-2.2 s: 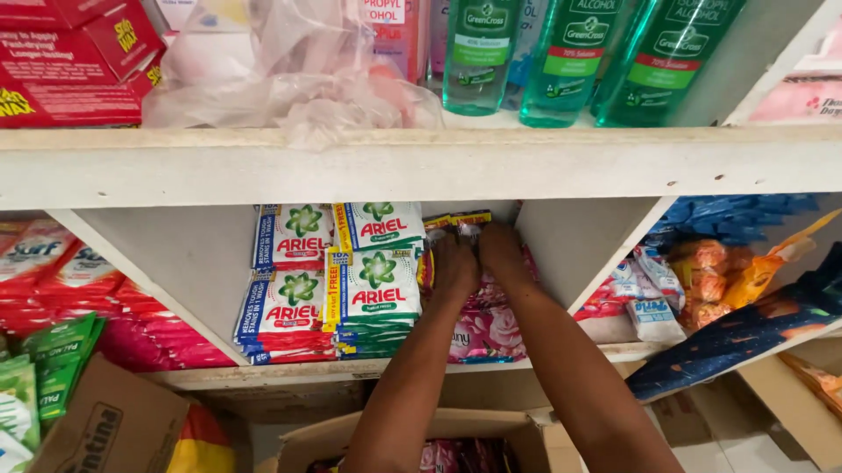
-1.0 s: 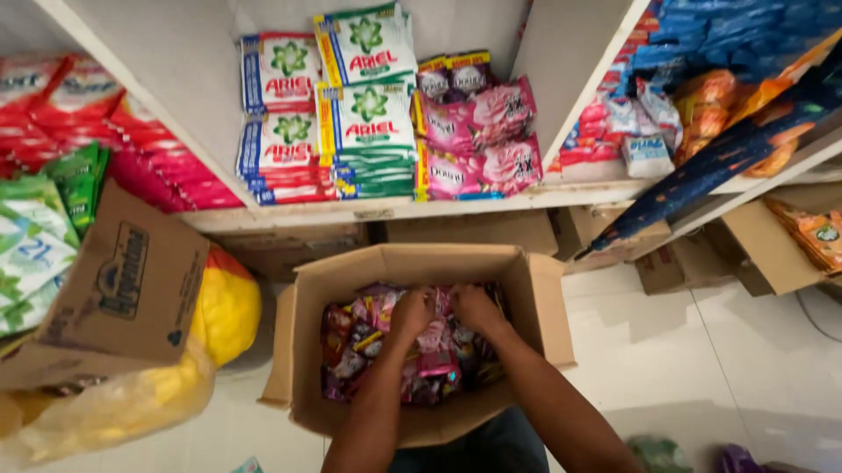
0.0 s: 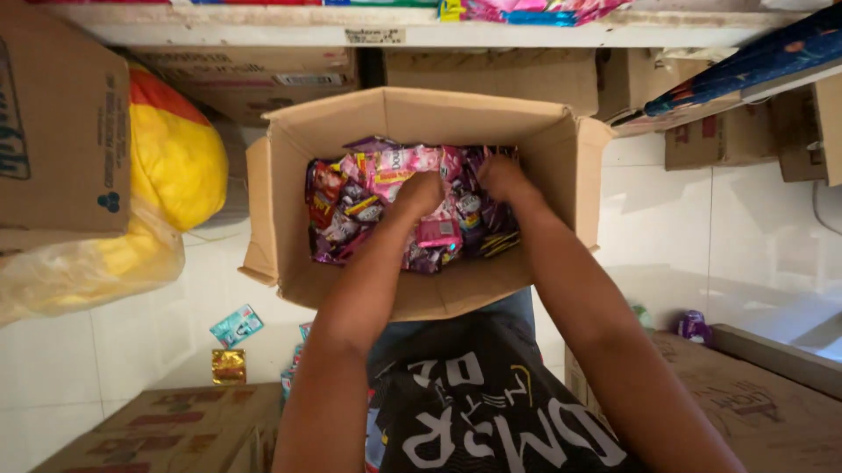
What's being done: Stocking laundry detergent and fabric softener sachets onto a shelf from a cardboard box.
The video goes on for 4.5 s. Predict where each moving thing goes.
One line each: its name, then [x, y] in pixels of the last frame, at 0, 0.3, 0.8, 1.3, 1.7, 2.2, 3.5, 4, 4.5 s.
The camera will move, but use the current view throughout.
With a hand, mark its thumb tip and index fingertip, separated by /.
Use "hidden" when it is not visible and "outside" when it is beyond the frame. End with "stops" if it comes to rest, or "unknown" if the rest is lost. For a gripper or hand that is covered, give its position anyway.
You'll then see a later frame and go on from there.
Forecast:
open cardboard box of sachets: [421, 206] [421, 206] [421, 206] [421, 206] [421, 206] [421, 206] [421, 206] [421, 206] [416, 188]
purple Downy sachet: hidden hidden [453, 180] [453, 168] [454, 151] [518, 59] outside outside outside
left hand: [442, 194]/[440, 192] [449, 196]/[447, 194] [454, 185]/[464, 171] [443, 173]/[440, 164] [434, 158]/[438, 148] [454, 97]/[447, 91] unknown
right hand: [488, 186]/[488, 187] [488, 208]/[487, 207] [469, 179]/[466, 180] [462, 179]/[454, 165] [460, 162]/[450, 153] [495, 103]/[492, 105] outside [527, 71]/[544, 26] [535, 199]/[551, 184]

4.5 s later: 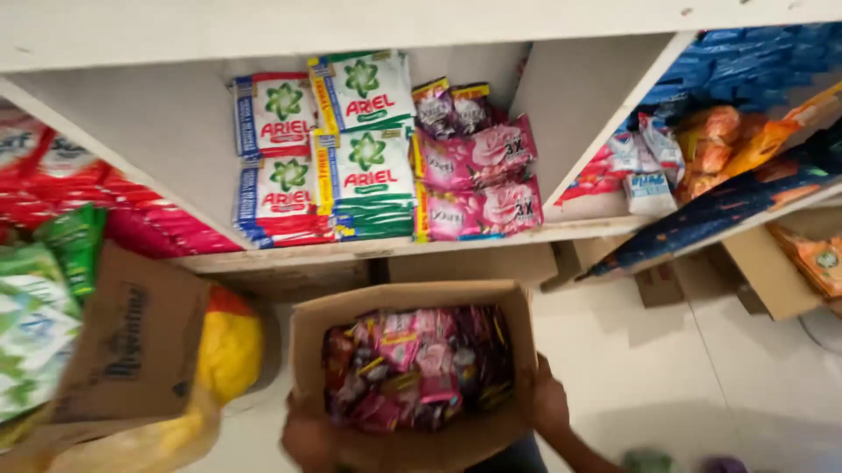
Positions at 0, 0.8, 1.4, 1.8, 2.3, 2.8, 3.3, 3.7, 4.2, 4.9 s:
purple Downy sachet: hidden hidden hidden hidden hidden [460, 369] [465, 380] [463, 388] [458, 347] [488, 112]
left hand: [329, 437]/[316, 427] [325, 406]/[306, 398] [454, 388]/[456, 382] [469, 381]/[473, 367] [468, 383]/[472, 372] [453, 377]/[455, 380] [457, 379]/[455, 375] [450, 383]/[447, 384] [442, 346]/[441, 343] [467, 139]/[473, 124]
right hand: [524, 369]/[536, 353] [528, 376]/[539, 362] [487, 431]/[481, 408] [490, 378]/[487, 374] [484, 394]/[478, 389] [461, 383]/[464, 371] [477, 374]/[474, 367] [481, 391]/[479, 391] [479, 342]/[473, 345] [504, 130]/[498, 126]

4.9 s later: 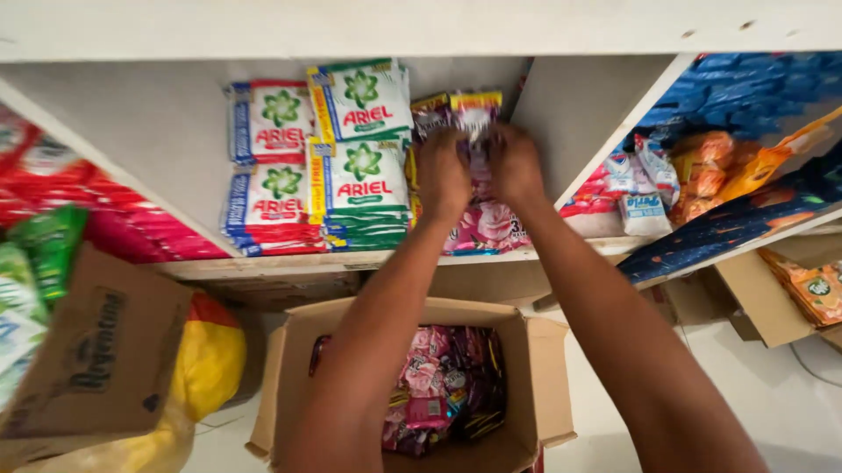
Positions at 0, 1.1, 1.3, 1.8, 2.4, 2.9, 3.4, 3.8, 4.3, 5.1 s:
purple Downy sachet: hidden hidden hidden hidden hidden hidden [454, 382] [438, 407] [446, 384] [456, 178]
left hand: [454, 150]/[460, 135] [448, 420]/[442, 415] [443, 448]/[432, 448] [438, 450]/[428, 451] [466, 407]/[465, 408] [457, 390]/[458, 394] [450, 388]/[446, 384] [427, 404]/[429, 404] [432, 401]/[429, 395] [439, 213]/[439, 202]
right hand: [493, 142]/[486, 138] [468, 438]/[464, 429] [456, 444]/[466, 444] [456, 424]/[470, 424] [471, 411]/[475, 409] [463, 389]/[458, 384] [467, 390]/[461, 368] [458, 413]/[459, 410] [464, 389]/[464, 387] [482, 189]/[478, 188]

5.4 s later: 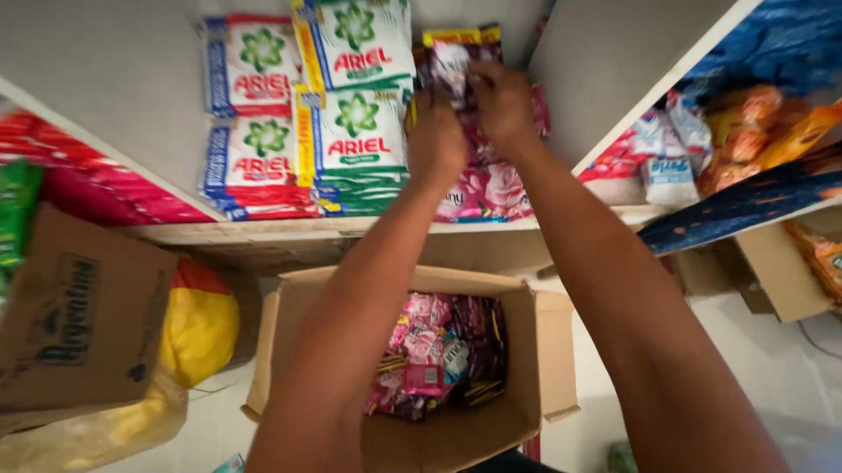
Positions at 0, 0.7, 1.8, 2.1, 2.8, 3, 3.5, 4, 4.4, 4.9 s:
purple Downy sachet: [450, 66] [432, 76] hidden hidden hidden hidden hidden hidden hidden hidden
purple Downy sachet: hidden hidden hidden hidden hidden hidden hidden hidden [467, 367] [455, 388]
left hand: [444, 118]/[438, 89] [455, 146]/[455, 134] [448, 274]/[451, 249] [446, 291]/[449, 270] [440, 421]/[439, 414] [442, 429]/[439, 423] [447, 384]/[445, 386] [474, 374]/[471, 372] [464, 358]/[462, 368] [441, 386]/[439, 387]
right hand: [475, 80]/[470, 70] [452, 91]/[448, 73] unknown

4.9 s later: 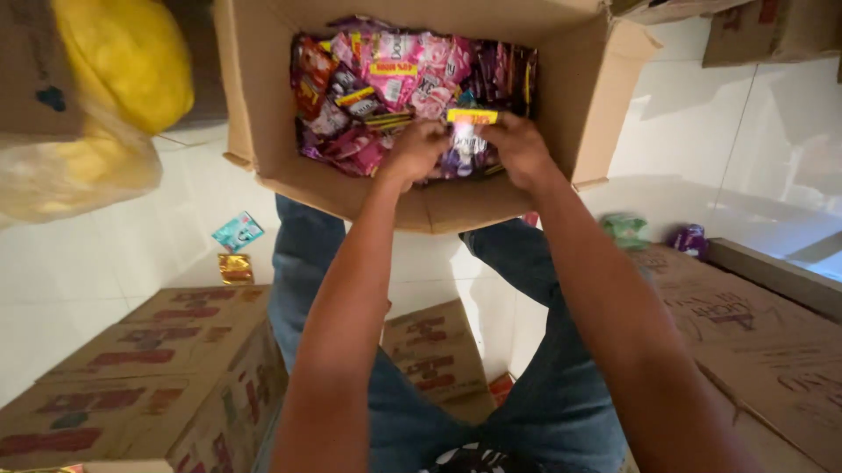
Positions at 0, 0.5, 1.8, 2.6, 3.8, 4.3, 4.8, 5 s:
purple Downy sachet: [470, 139] [464, 135] outside hidden hidden hidden hidden hidden
left hand: [451, 140]/[448, 142] [442, 158]/[439, 140] outside [521, 43]/[507, 33] [467, 156]/[464, 161] [480, 118]/[482, 116] [488, 125]/[495, 117] [457, 121]/[458, 110]
right hand: [478, 131]/[476, 126] [484, 147]/[482, 145] outside [527, 144]/[523, 130] [508, 154]/[512, 150] [501, 131]/[506, 111] [498, 110]/[498, 112] [506, 107]/[499, 113]

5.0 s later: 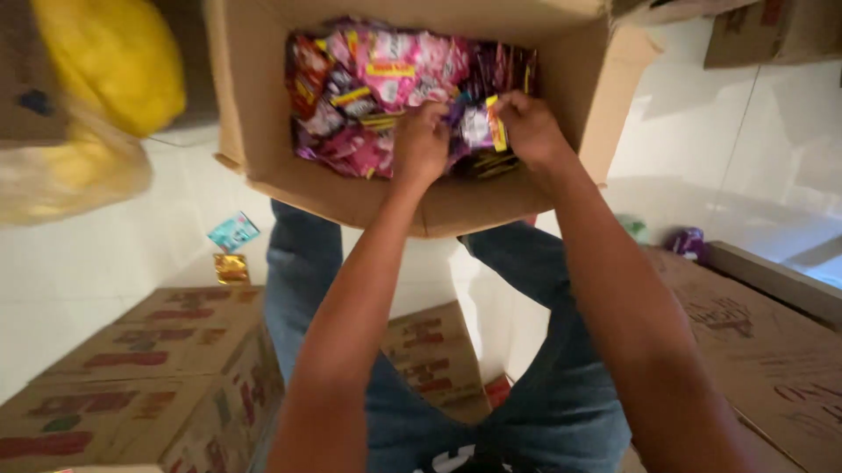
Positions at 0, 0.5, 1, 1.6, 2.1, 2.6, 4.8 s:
purple Downy sachet: [476, 127] [464, 96] outside outside outside outside hidden
left hand: [451, 126]/[452, 115] [429, 119]/[430, 116] outside outside [465, 66]/[469, 16] [464, 70]/[465, 19] [460, 77]/[455, 35]
right hand: [500, 112]/[493, 118] [494, 111]/[486, 99] outside outside outside outside outside

